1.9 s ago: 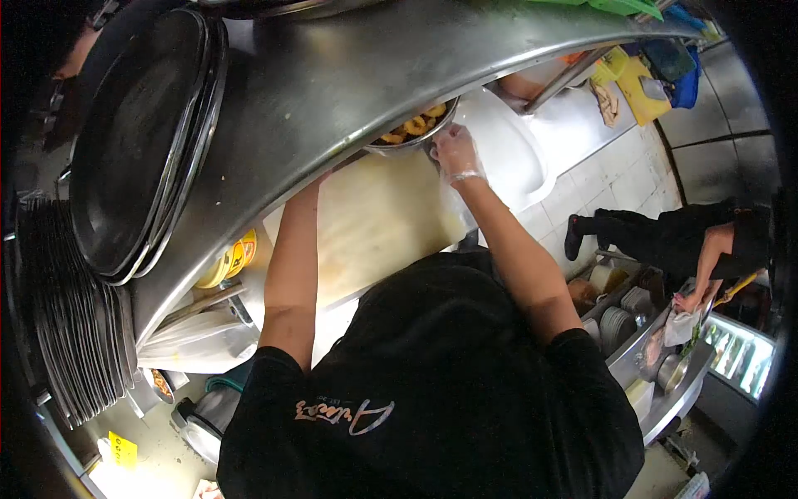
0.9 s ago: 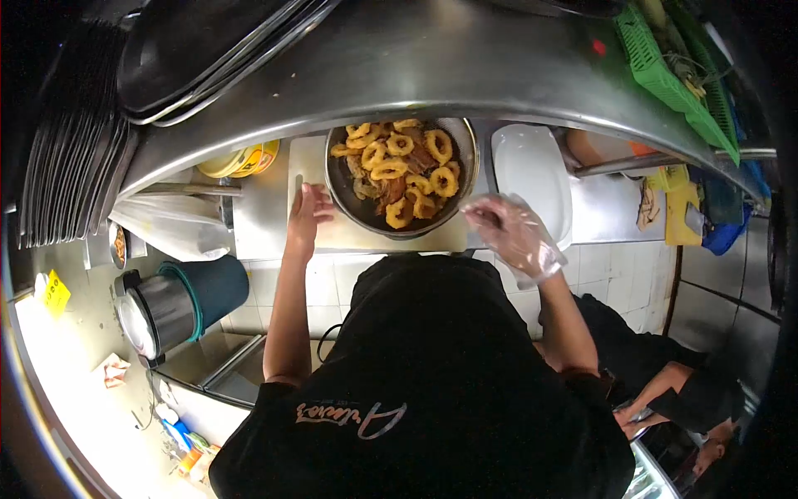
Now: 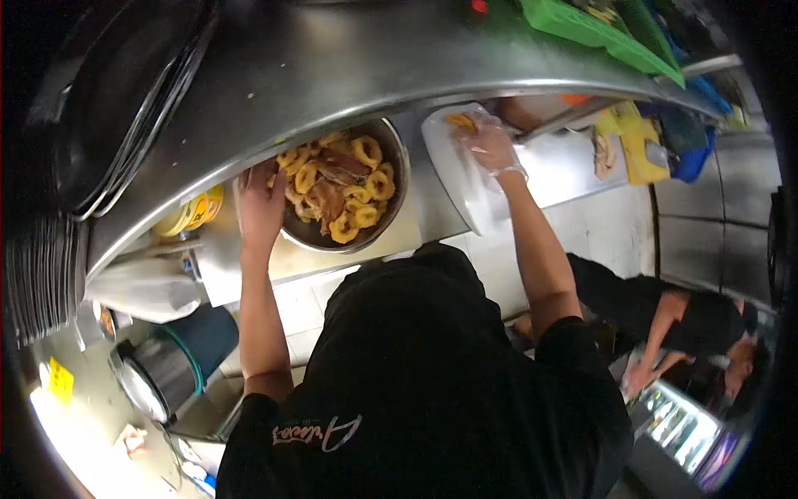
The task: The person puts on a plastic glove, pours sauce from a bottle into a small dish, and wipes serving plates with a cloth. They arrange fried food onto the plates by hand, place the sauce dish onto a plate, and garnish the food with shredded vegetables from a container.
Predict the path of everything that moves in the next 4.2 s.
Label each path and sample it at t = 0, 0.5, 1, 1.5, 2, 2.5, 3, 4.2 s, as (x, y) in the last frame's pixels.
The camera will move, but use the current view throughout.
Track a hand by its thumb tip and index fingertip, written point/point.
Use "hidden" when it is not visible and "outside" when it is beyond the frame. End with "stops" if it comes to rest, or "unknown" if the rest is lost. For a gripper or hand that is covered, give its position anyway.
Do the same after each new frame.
small bunch of fried rings: (461, 122) (464, 143) (464, 143) (464, 143) (464, 143) (464, 143) hidden hidden
left hand: (281, 172)/(274, 165) (290, 158)/(279, 146) (293, 164)/(274, 156) (281, 165)/(270, 158) (257, 172)/(246, 164) (250, 175)/(247, 170) (251, 194)/(249, 185) (252, 199)/(251, 187)
right hand: (456, 132)/(464, 113) (325, 140)/(319, 124) (309, 136)/(311, 124) (469, 148)/(463, 134) (442, 123)/(442, 120) (277, 186)/(288, 165) (379, 139)/(374, 98) (280, 201)/(289, 174)

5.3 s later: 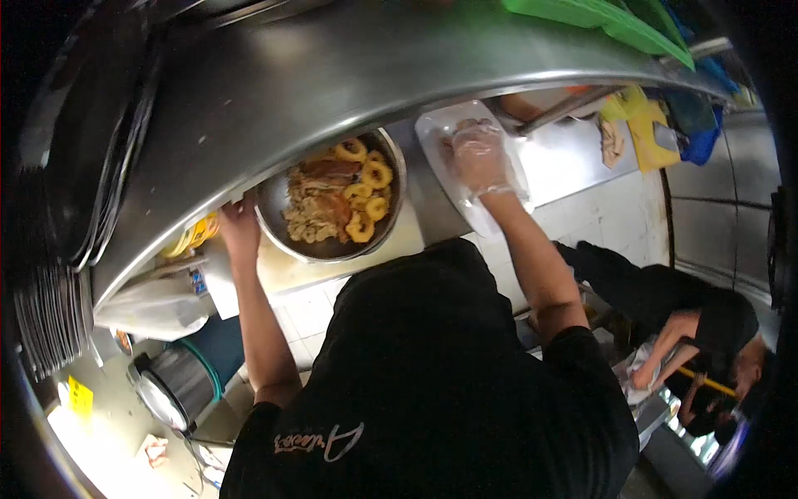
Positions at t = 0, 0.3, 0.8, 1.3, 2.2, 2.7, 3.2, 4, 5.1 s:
left hand: (248, 191)/(237, 182) (241, 204)/(231, 196) (247, 216)/(241, 206) (246, 212)/(238, 202) (234, 195)/(230, 188) (229, 202)/(224, 191) (232, 207)/(232, 198) (240, 186)/(235, 177) (226, 196)/(224, 192)
right hand: (457, 150)/(466, 140) (400, 150)/(407, 138) (363, 166)/(336, 149) (349, 167)/(343, 158) (501, 171)/(505, 166) (458, 138)/(468, 126) (380, 184)/(372, 163) (403, 221)/(392, 202) (452, 124)/(456, 112)

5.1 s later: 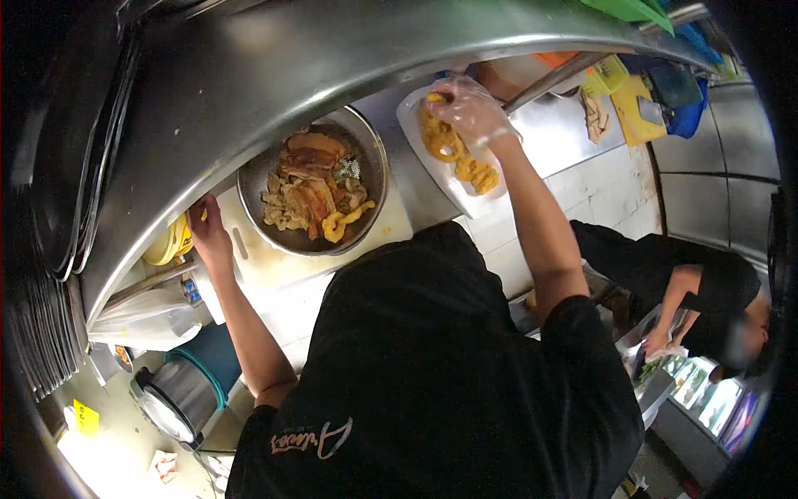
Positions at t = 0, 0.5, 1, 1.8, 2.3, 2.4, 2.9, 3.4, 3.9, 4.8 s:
golden fried ring: (334, 226) (334, 226) (334, 226) (334, 226) (331, 210) (331, 206) (328, 189) (489, 157) (486, 157) (480, 157)
left hand: (209, 198)/(207, 194) (204, 205)/(197, 198) (208, 206)/(203, 199) (221, 192)/(214, 183) (219, 199)/(218, 190) (220, 194)/(219, 187) (219, 194)/(212, 184) (226, 191)/(226, 180) (225, 258)/(224, 226) (435, 178)/(427, 182)
right hand: (431, 107)/(435, 94) (406, 118)/(401, 108) (358, 203)/(358, 193) (340, 230)/(321, 218) (334, 241)/(316, 227) (332, 236)/(315, 222) (336, 191)/(343, 172) (501, 151)/(505, 155) (438, 152)/(443, 143) (510, 133)/(509, 132)

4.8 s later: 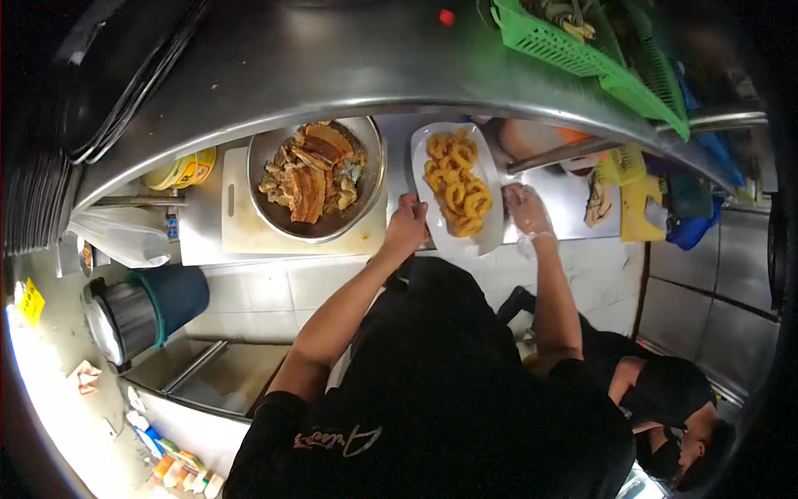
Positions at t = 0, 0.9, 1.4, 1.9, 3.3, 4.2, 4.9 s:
white oblong serving plate: (456, 187) (456, 207) (327, 322) (194, 386) (188, 433) (193, 444) (193, 444)
left hand: (426, 208)/(418, 209) (424, 215)/(415, 208) (309, 313)/(299, 306) (206, 401)/(206, 400) (196, 439)/(203, 440) (255, 425)/(261, 436) (317, 377)/(321, 377)
right hand: (510, 191)/(510, 190) (520, 203)/(518, 197) (458, 288)/(456, 272) (279, 314)/(280, 301) (156, 417)/(157, 416) (224, 446)/(228, 437) (300, 458)/(302, 453)

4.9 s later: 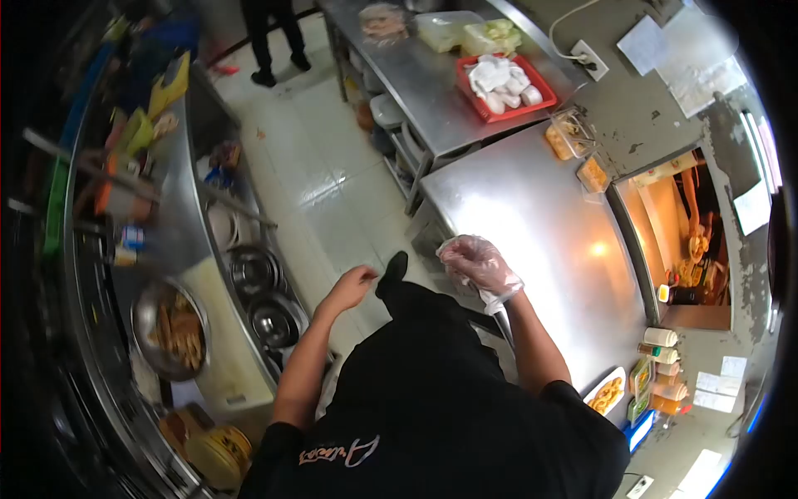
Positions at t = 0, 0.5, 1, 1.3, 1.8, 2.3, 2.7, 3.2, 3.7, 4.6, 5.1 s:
white oblong serving plate: hidden hidden hidden hidden hidden hidden (358, 83) (320, 53) (353, 14) (352, 24) (215, 151)
white wiping cloth: (496, 79) (496, 79) (496, 78) (552, 83) (519, 93) (534, 88) (523, 72) (454, 9) outside (454, 64) (503, 56)
left hand: (371, 279)/(374, 275) (290, 223)/(292, 216) (369, 103)/(362, 102) (389, 91)/(389, 87) (391, 93)/(393, 88) (392, 93)/(394, 86) (355, 92)/(348, 95) (279, 74)/(295, 89) (319, 25)/(331, 43) (307, 33)/(325, 53) (203, 199)/(222, 207)
right hand: (449, 258)/(446, 258) (492, 87)/(486, 78) (496, 61)/(508, 65) (560, 61)/(571, 71) (533, 69)/(541, 80) (552, 74)/(546, 75) (522, 61)/(534, 62) (454, 5)/(453, 0) (348, 12)/outside (471, 67)/(460, 55) (381, 81)/(377, 71)

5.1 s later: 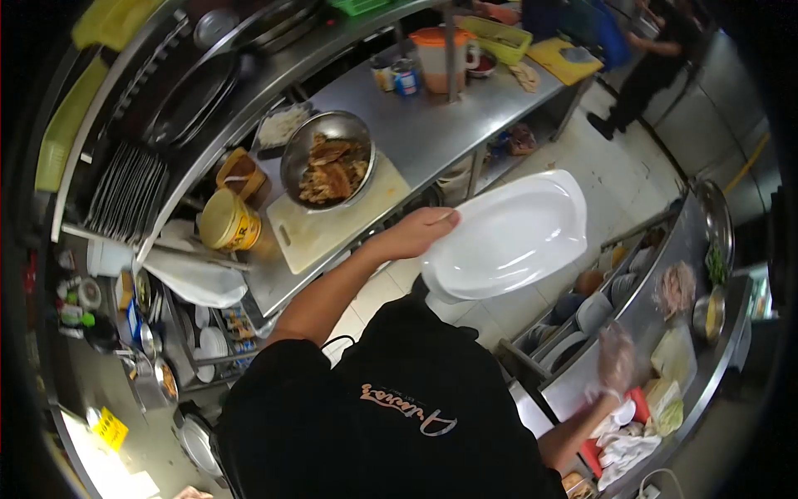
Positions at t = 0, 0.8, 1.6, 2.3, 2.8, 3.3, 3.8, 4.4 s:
round metal strainer bowl: (328, 160) (330, 161) (411, 119) (398, 108) stops
white oblong serving plate: (506, 236) (246, 227) (288, 191) (282, 183) stops
fried pork belly strip: hidden (336, 180) (336, 180) (367, 73) (288, 111) stops
fried pork belly strip: hidden (392, 96) (392, 96) (392, 96) (392, 96) (392, 96) (391, 99) (342, 156)
left hand: (459, 217)/(459, 230) (245, 271)/(258, 286) (269, 234)/(282, 245) (271, 216)/(267, 219) (273, 213)/(267, 210) (335, 202)/(334, 177) (331, 181)/(328, 164) (272, 224)/(262, 219)
right hand: (608, 339)/(619, 329) (362, 155)/(374, 162) (456, 107)/(461, 109) (399, 94)/(411, 96) (388, 116)/(386, 109) (406, 85)/(405, 78) (400, 110)/(405, 99) (346, 157)/(345, 153)

